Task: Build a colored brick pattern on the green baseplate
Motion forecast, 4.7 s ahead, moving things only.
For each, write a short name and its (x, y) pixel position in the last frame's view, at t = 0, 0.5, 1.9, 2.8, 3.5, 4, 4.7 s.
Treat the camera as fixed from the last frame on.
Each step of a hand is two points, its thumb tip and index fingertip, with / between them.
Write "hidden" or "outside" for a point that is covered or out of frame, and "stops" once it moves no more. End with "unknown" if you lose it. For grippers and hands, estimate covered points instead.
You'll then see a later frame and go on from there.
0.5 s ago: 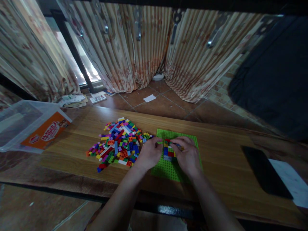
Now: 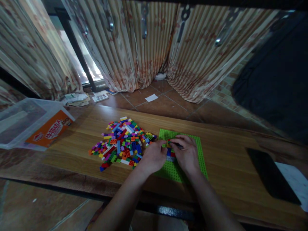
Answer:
left hand: (166, 148)/(171, 145) (166, 148)/(168, 144) (160, 131)/(166, 137) (163, 131)/(173, 137) (168, 138)/(168, 137) stops
right hand: (172, 142)/(170, 141) (175, 139)/(174, 139) (185, 136)/(181, 136) (176, 145)/(173, 143) (174, 141)/(172, 142) stops

